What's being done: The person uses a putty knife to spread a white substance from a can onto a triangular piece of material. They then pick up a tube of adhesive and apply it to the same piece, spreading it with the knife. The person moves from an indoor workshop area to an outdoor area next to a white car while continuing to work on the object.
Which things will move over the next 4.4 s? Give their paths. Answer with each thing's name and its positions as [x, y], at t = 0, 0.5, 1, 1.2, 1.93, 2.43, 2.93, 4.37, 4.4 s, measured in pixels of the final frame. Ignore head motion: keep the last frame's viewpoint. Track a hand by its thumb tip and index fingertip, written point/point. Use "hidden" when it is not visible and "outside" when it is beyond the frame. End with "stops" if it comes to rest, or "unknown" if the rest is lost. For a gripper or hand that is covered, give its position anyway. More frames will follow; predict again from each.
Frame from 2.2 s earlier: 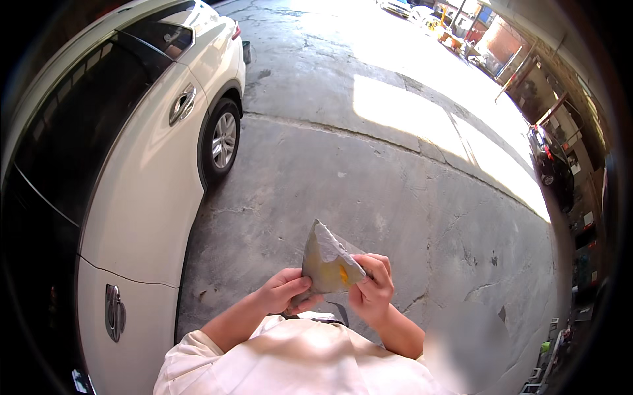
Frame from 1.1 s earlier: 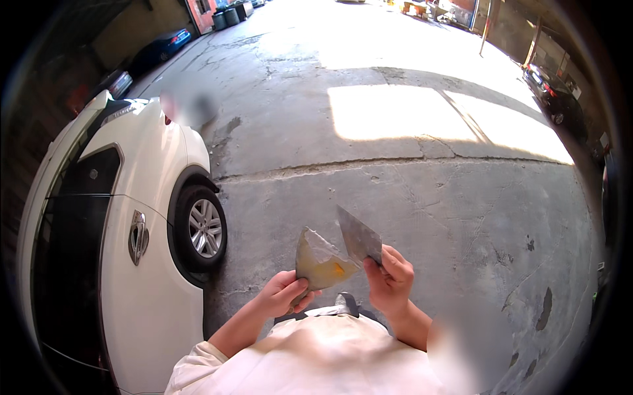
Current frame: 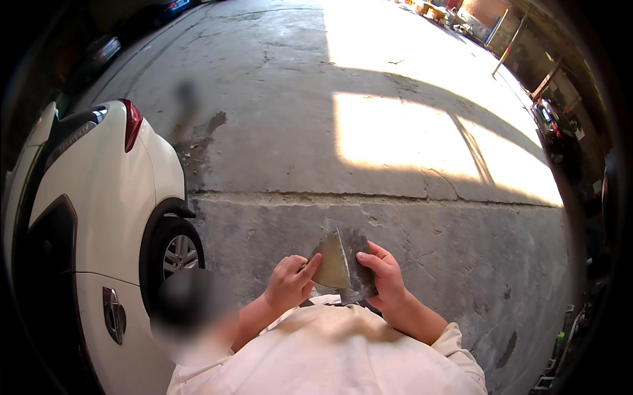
triangular putty knife: [329, 264] [273, 203] [260, 108] [264, 92] [247, 47] [242, 41] [235, 42] [237, 53] [237, 52]
rectangular metal spreader: [357, 265] [326, 159] [301, 75] [293, 66] [263, 50] [251, 25] [251, 47] [241, 40] [242, 41]
left hand: [310, 277]/[322, 255] [260, 223]/[262, 206] [247, 113]/[261, 126] [252, 98]/[263, 109] [238, 51]/[244, 56] [235, 44]/[239, 51] [234, 49]/[232, 40] [232, 57]/[236, 61] [231, 56]/[236, 61]
right hand: [361, 253]/[352, 245] [331, 151]/[317, 143] [304, 83]/[307, 71] [292, 76]/[293, 66] [272, 52]/[258, 46] [254, 28]/[249, 22] [252, 45]/[250, 46] [250, 41]/[241, 37] [251, 43]/[242, 39]

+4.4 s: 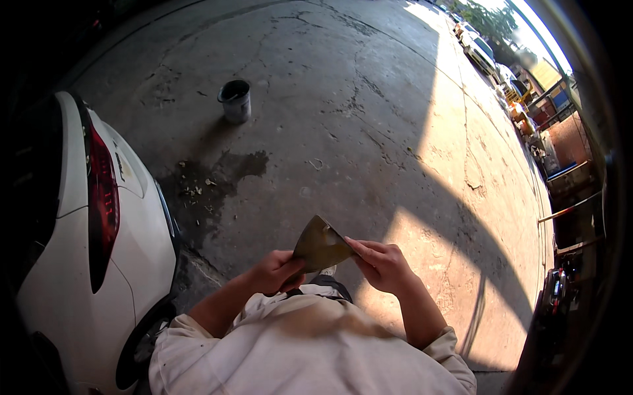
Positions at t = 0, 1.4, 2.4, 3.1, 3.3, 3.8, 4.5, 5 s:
triangular putty knife: [318, 247] [310, 239] [312, 237] [317, 245] [315, 253] [321, 249] [306, 235] [315, 242]
rectangular metal spreader: [343, 240] [350, 247] [337, 226] [345, 240] [362, 245] [346, 243] [334, 230] [337, 229]
left hand: [301, 259]/[305, 272] [300, 258]/[304, 268] [301, 257]/[303, 260] [292, 259]/[315, 239] [287, 261]/[308, 245] [310, 268]/[319, 272] [310, 254]/[308, 261] [305, 260]/[313, 262]
right hand: [358, 261]/[346, 246] [359, 265]/[354, 244] [355, 241]/[347, 222] [351, 246]/[341, 237] [373, 245]/[362, 231] [361, 253]/[354, 236] [346, 258]/[336, 233] [354, 246]/[348, 226]

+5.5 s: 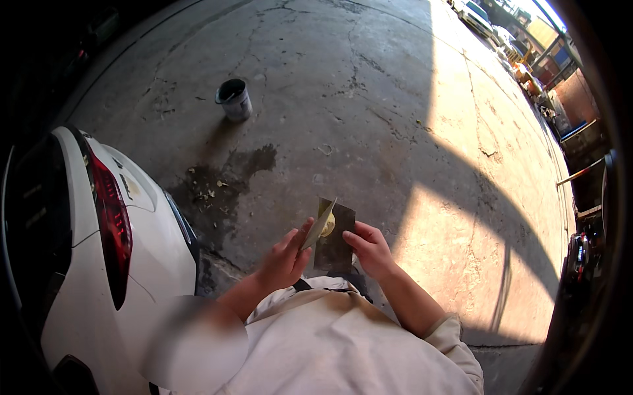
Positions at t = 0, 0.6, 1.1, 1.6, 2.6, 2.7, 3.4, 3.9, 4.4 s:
triangular putty knife: [318, 226] [304, 223] [301, 220] [296, 217] [326, 238] [326, 240] [314, 234] [291, 213] [298, 206]
rectangular metal spreader: [335, 236] [374, 196] [339, 219] [321, 215] [342, 238] [342, 234] [330, 223] [319, 214] [316, 219]
left hand: [306, 251]/[311, 229] [294, 248]/[301, 240] [295, 246]/[304, 246] [304, 240]/[305, 247] [301, 252]/[315, 227] [296, 253]/[314, 228] [306, 253]/[319, 256] [301, 235]/[303, 242] [304, 238]/[304, 247]
right hand: [346, 235]/[337, 227] [373, 218]/[371, 202] [364, 233]/[348, 216] [340, 239]/[323, 216] [342, 231]/[331, 225] [348, 231]/[335, 225] [352, 238]/[337, 222] [338, 238]/[323, 216] [341, 237]/[322, 220]

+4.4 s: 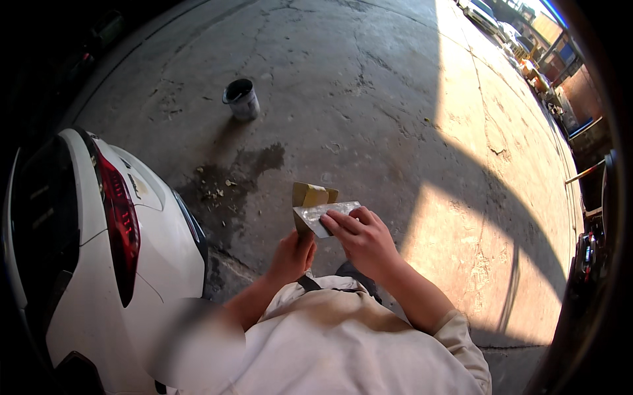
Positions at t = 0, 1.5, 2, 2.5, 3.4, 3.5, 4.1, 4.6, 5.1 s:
triangular putty knife: [306, 203] [322, 224] [297, 199] [303, 202] [320, 224] [335, 236] [310, 218] [320, 228] [306, 218]
rectangular metal spreader: [323, 216] [360, 214] [358, 214] [320, 215] [343, 231] [354, 235] [388, 197] [346, 217] [327, 216]
left hand: [311, 235]/[311, 244] [310, 251]/[320, 249] [297, 234]/[306, 226] [312, 239]/[311, 242] [307, 249]/[316, 232] [309, 249]/[323, 226] [300, 248]/[305, 244] [307, 253]/[310, 259] [312, 240]/[316, 242]
right hand: [349, 235]/[329, 217] [372, 226]/[365, 212] [370, 232]/[361, 214] [342, 237]/[325, 217] [354, 232]/[343, 220] [352, 229]/[341, 221] [389, 219]/[386, 206] [370, 234]/[352, 216] [346, 240]/[327, 216]

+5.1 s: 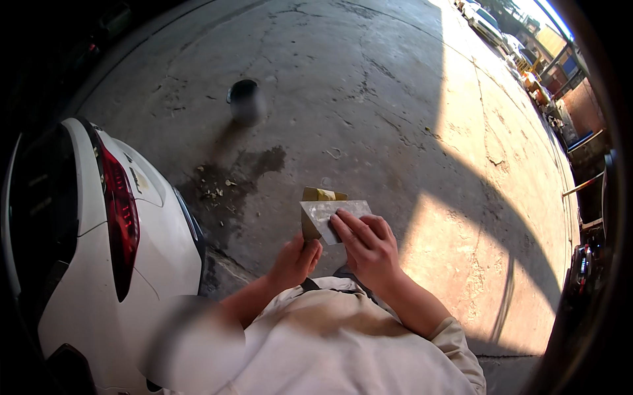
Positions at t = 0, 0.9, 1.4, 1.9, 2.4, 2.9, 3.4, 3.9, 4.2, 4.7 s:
triangular putty knife: [310, 219] [302, 214] [325, 229] [325, 228] [309, 200] [312, 202] [311, 223] [325, 235] [323, 227] [316, 223]
rectangular metal spreader: [332, 218] [344, 229] [367, 229] [347, 221] [329, 212] [326, 217] [348, 216] [358, 230] [365, 219] [358, 203]
left hand: [316, 241]/[318, 244] [307, 246]/[311, 236] [301, 245]/[311, 224] [313, 251]/[311, 259] [317, 235]/[315, 240] [313, 236]/[311, 244] [305, 251]/[307, 250] [297, 247]/[313, 227] [313, 252]/[315, 260] [312, 250]/[311, 260]
right hand: [350, 242]/[333, 218] [357, 235]/[348, 223] [380, 226]/[368, 217] [367, 237]/[354, 223] [350, 240]/[336, 217] [350, 237]/[335, 217] [362, 229]/[351, 215] [371, 226]/[358, 218] [372, 230]/[368, 216] [377, 228]/[366, 208]

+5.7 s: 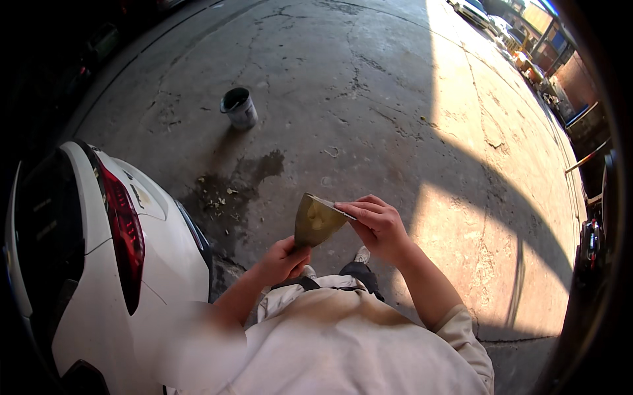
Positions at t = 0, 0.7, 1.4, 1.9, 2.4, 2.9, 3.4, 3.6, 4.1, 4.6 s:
triangular putty knife: [315, 221] [323, 229] [318, 226] [305, 220] [306, 224] [314, 229] [303, 229] [319, 233] [309, 220] [307, 224]
rectangular metal spreader: [332, 207] [347, 235] [355, 227] [325, 212] [326, 213] [337, 233] [363, 217] [347, 223] [357, 205] [328, 223]
left hand: [308, 249]/[304, 256] [300, 247]/[313, 224] [306, 253]/[306, 258] [313, 242]/[313, 247] [304, 249]/[303, 254] [307, 257]/[310, 242] [300, 254]/[303, 239] [308, 262]/[307, 267] [306, 252]/[307, 259] [314, 249]/[312, 255]
right hand: [355, 222]/[339, 207] [358, 225]/[345, 221] [370, 233]/[356, 218] [343, 238]/[327, 217] [350, 227]/[334, 212] [347, 235]/[338, 224] [376, 222]/[367, 210] [363, 232]/[353, 218] [369, 230]/[358, 211] [348, 240]/[333, 220]

